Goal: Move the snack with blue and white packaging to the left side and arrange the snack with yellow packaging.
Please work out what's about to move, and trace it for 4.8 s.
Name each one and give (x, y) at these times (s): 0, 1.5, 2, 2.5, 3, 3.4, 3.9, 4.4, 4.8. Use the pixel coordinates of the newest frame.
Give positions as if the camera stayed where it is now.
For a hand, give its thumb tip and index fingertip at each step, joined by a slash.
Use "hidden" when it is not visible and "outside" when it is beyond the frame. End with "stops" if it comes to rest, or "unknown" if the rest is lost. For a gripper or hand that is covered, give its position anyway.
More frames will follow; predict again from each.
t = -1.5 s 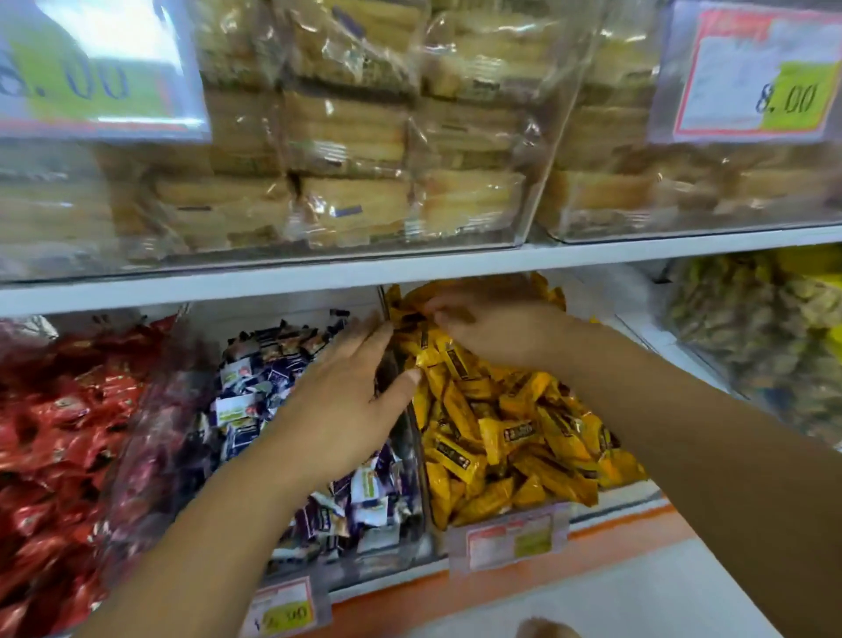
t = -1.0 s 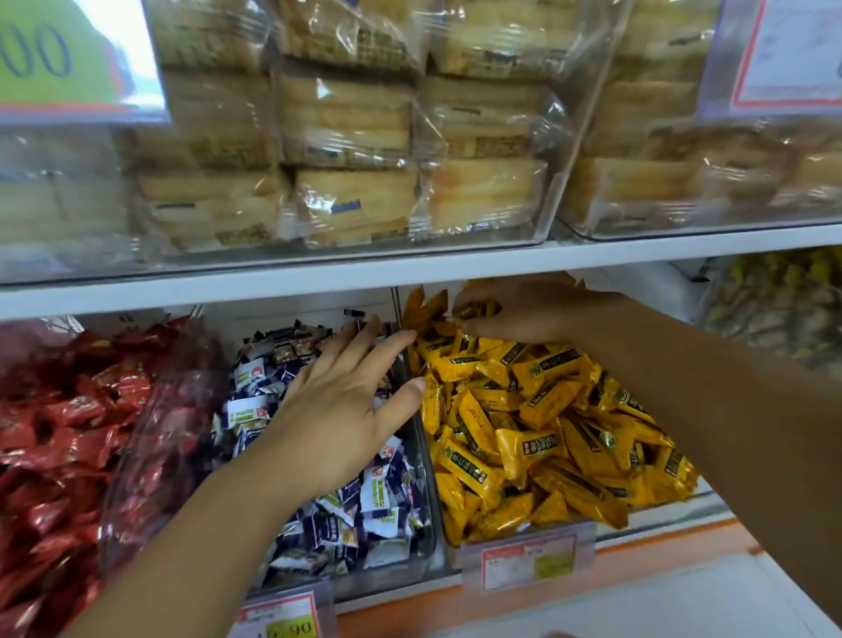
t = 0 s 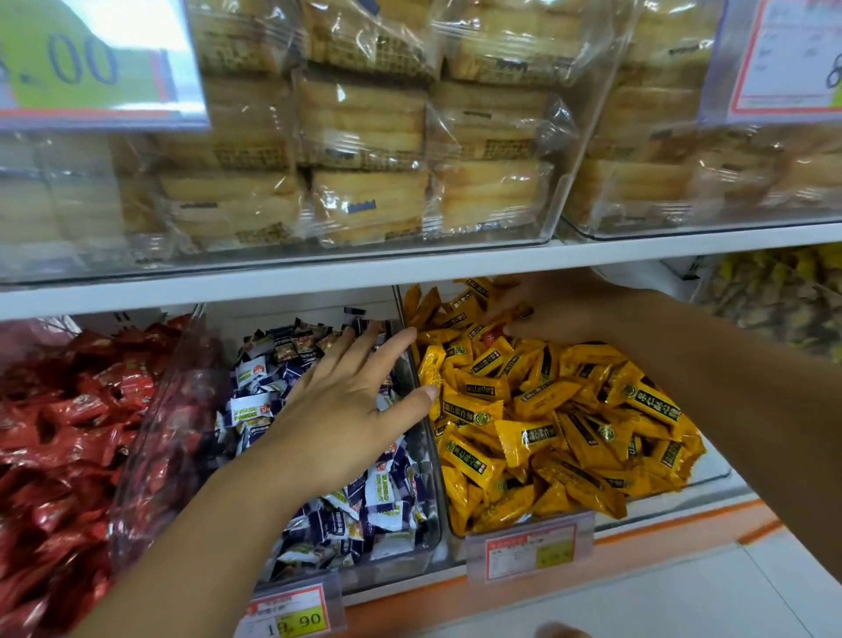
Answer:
pile of yellow wrapped snacks: (539, 414) (519, 420) (502, 427) (507, 424) (496, 431) (501, 432) (511, 401) stops
red wrapped candy: hidden hidden hidden hidden hidden hidden (435, 320) (300, 340) hidden
left hand: (434, 387)/(422, 319) (440, 390)/(423, 322) (436, 391)/(421, 323) (437, 387)/(424, 322) (435, 388)/(423, 322) (435, 389)/(422, 324) (432, 380)/(405, 311) (192, 406)/(192, 349) (26, 407)/(40, 357)
right hand: (498, 323)/(481, 317) (432, 333)/(420, 324) (423, 338)/(402, 326) (416, 340)/(412, 338) (424, 334)/(425, 322) (422, 343)/(413, 325) (428, 324)/(428, 315) (291, 361)/(287, 331) (131, 333)/(124, 330)

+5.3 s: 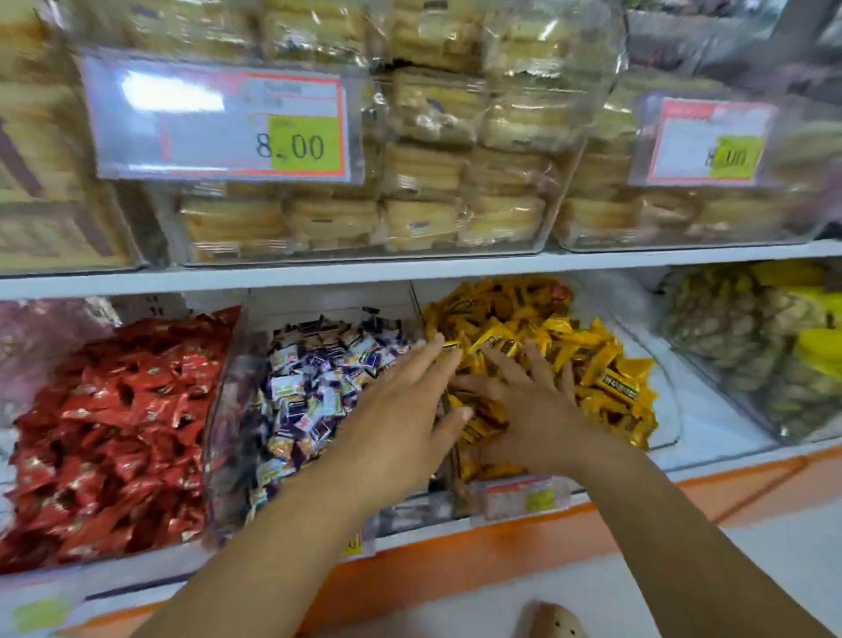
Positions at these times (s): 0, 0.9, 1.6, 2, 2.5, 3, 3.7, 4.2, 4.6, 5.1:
pile of yellow wrapped snacks: (539, 362) (536, 377) (536, 372) (567, 380) (567, 380) (521, 382) (512, 383) (505, 386) (526, 390) (526, 390)
red wrapped candy: (558, 292) (558, 292) (555, 292) (569, 292) (520, 347) (480, 336) (456, 326) (464, 333) (472, 329) (454, 331)
blue and white wrapped candy: hidden hidden hidden hidden hidden hidden hidden hidden (536, 331) (479, 317)
left hand: (470, 402)/(462, 334) (493, 377)/(481, 323) (493, 367)/(482, 316) (513, 364)/(494, 309) (528, 357)/(538, 333) (481, 340)/(489, 326) (458, 333)/(463, 317) (469, 337)/(474, 322) (474, 334)/(498, 310) (486, 321)/(485, 334)
right hand: (461, 451)/(447, 379) (538, 329)/(546, 297) (552, 294)/(540, 272) (575, 297)/(572, 276) (540, 345)/(535, 319) (528, 357)/(531, 314) (569, 331)/(543, 316) (549, 343)/(556, 343) (538, 328)/(542, 316) (537, 340)/(536, 317)

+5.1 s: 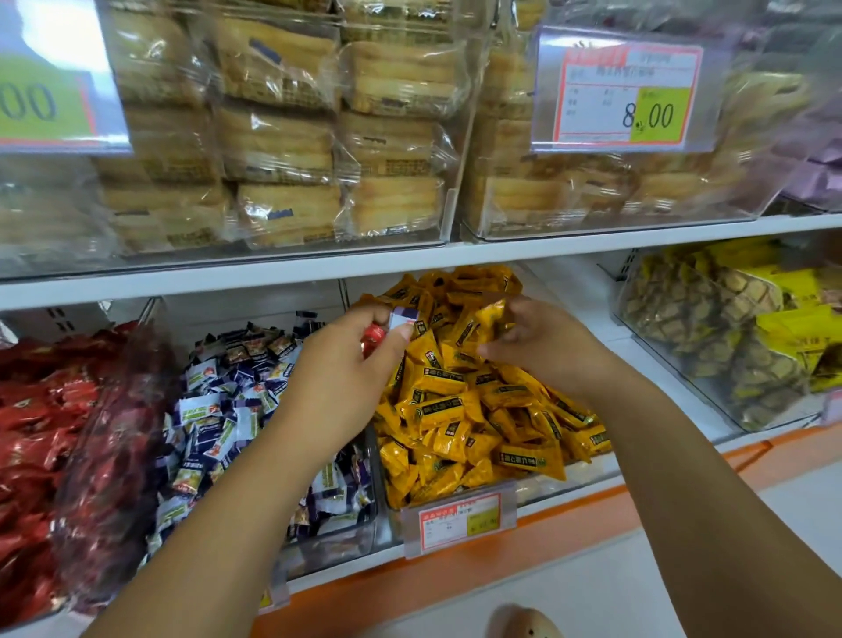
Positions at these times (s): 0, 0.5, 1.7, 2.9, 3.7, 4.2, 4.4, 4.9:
pile of yellow wrapped snacks: (467, 395) (466, 389) (465, 385) (465, 385) (469, 368) (452, 392) (449, 387) (452, 375)
blue and white wrapped candy: (401, 320) (412, 334) (406, 327) hidden hidden hidden hidden hidden
blue and white wrapped candy: hidden (519, 333) (491, 320) hidden hidden hidden hidden hidden
left hand: (408, 324)/(410, 338) (413, 339)/(415, 343) (410, 332)/(413, 327) (57, 383)/(51, 345) (385, 383)/(376, 321) (378, 384)/(384, 336) (377, 389)/(386, 336) (419, 388)/(424, 328)
right hand: (476, 341)/(477, 314) (524, 338)/(522, 321) (494, 314)/(490, 324) (344, 332)/(323, 332) (380, 454)/(372, 370) (397, 353)/(407, 308) (413, 369)/(409, 309) (487, 380)/(508, 332)

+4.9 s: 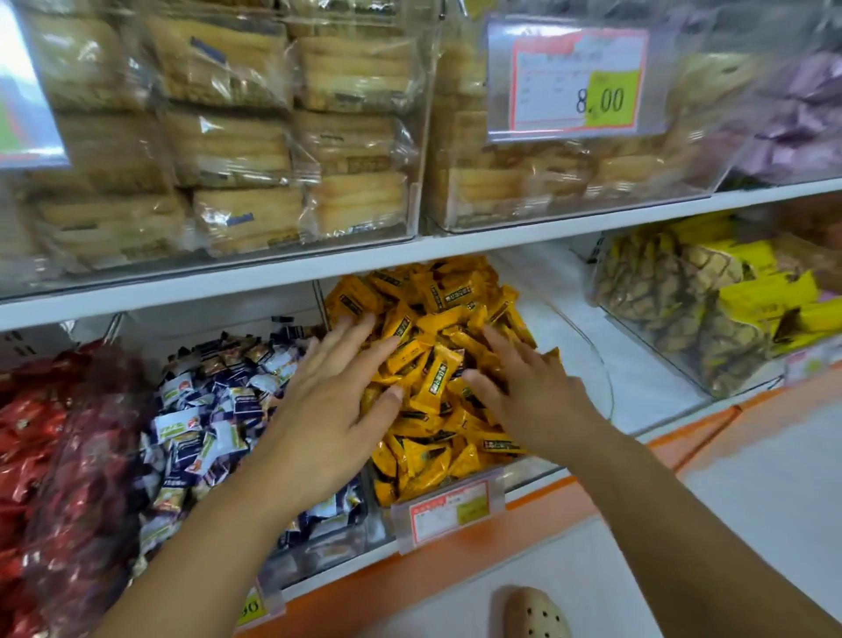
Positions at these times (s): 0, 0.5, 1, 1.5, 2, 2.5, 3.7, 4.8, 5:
pile of yellow wrapped snacks: (434, 368) (458, 381) (444, 381) (444, 382) (449, 381) (455, 379) (438, 378) stops
blue and white wrapped candy: hidden hidden hidden (424, 402) (409, 394) (401, 328) (359, 341) hidden hidden
blue and white wrapped candy: hidden hidden hidden hidden (485, 325) (511, 301) (474, 352) (494, 334) (471, 328)
blue and white wrapped candy: hidden hidden hidden hidden hidden hidden (421, 420) (411, 410) (392, 354)
left hand: (401, 384)/(403, 324) (496, 346)/(503, 313) (450, 369)/(451, 350) (441, 376)/(448, 349) (418, 406)/(440, 389) (404, 327)/(415, 320) (366, 343)/(365, 309) (432, 407)/(429, 389) (377, 352)/(393, 347)
right hand: (468, 370)/(486, 322) (538, 322)/(510, 295) (466, 337)/(481, 296) (465, 335)/(463, 304) (466, 347)/(460, 323) (491, 314)/(490, 294) (470, 358)/(460, 345) (488, 339)/(467, 308) (460, 332)/(441, 302)

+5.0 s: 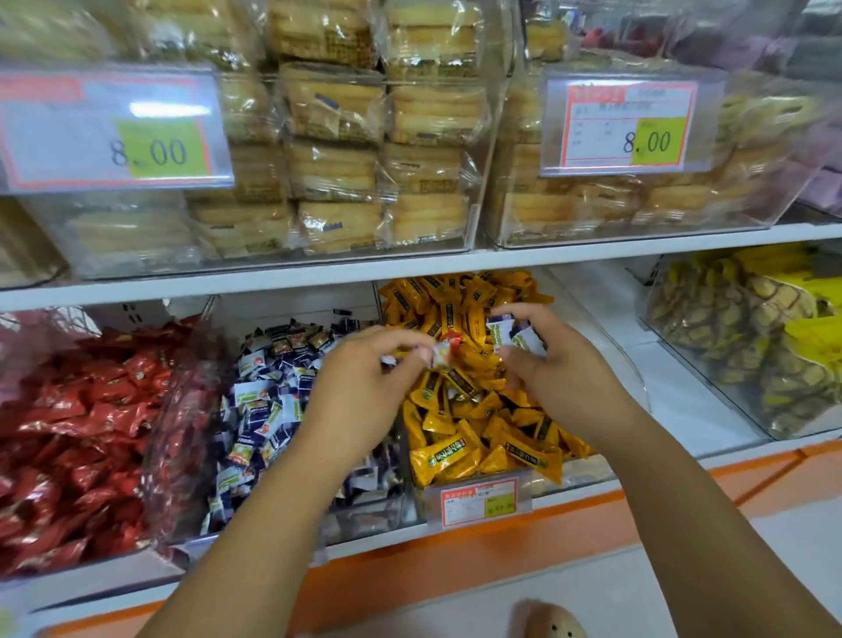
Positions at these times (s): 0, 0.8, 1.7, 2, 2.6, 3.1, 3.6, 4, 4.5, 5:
pile of yellow wrapped snacks: (474, 381) (474, 381) (473, 385) (467, 380) (475, 364) (475, 364) (475, 364) (480, 364) (488, 377) (505, 366)
red wrapped candy: (455, 342) (454, 338) (386, 343) (371, 346) (223, 341) hidden hidden hidden hidden hidden
left hand: (426, 348)/(440, 345) (384, 358)/(390, 328) (396, 346)/(401, 331) (381, 348)/(387, 335) (234, 345)/(232, 328) (87, 406)/(110, 378) (339, 387)/(354, 339) (491, 446)/(464, 335) (476, 430)/(431, 318) (549, 440)/(543, 351)
right hand: (503, 339)/(487, 309) (447, 337)/(448, 320) (471, 375)/(472, 370) (453, 399)/(438, 381) (345, 351)/(339, 333) (322, 357)/(306, 344) (510, 365)/(492, 350) (478, 430)/(508, 335) (426, 346)/(431, 303) (583, 325)/(565, 307)

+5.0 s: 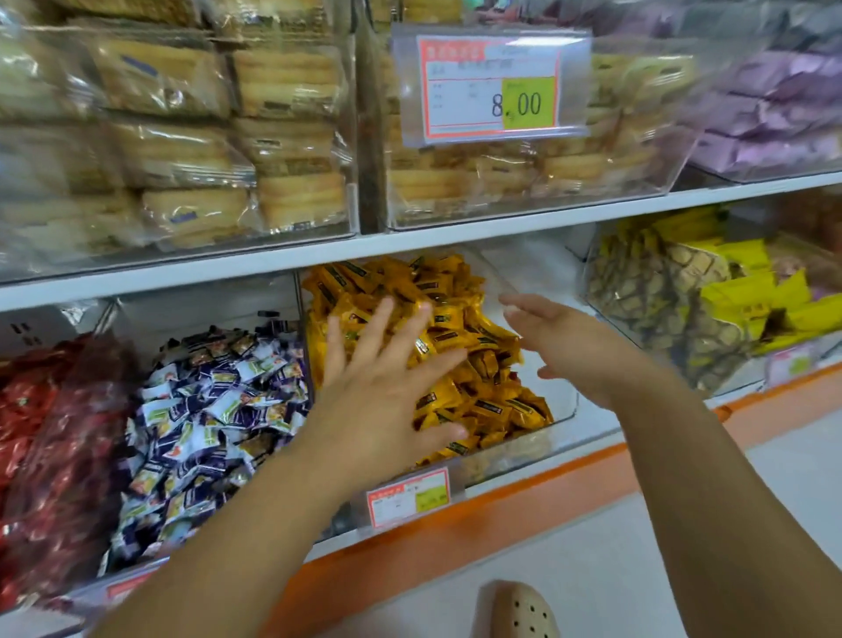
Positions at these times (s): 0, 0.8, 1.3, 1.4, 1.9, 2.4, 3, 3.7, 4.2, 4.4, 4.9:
pile of yellow wrapped snacks: (428, 355) (416, 370) (421, 375) (422, 374) (416, 364) (415, 369) (415, 363) (391, 369) (406, 369) (410, 372) (408, 380)
red wrapped candy: hidden hidden hidden hidden hidden hidden hidden hidden hidden (453, 349) (417, 354)
left hand: (472, 428)/(465, 336) (426, 407)/(426, 374) (436, 408)/(449, 320) (444, 404)/(469, 352) (426, 416)/(448, 384) (429, 413)/(445, 390) (434, 413)/(442, 389) (362, 379)/(339, 312) (420, 387)/(424, 332) (420, 383)/(428, 357) (433, 367)/(428, 318)
right hand: (506, 305)/(491, 289) (432, 371)/(446, 328) (478, 325)/(453, 305) (512, 332)/(488, 330) (492, 388)/(479, 339) (461, 390)/(480, 332) (479, 364)/(461, 329) (405, 378)/(399, 287) (451, 369)/(431, 294) (451, 361)/(441, 306) (417, 356)/(422, 299)

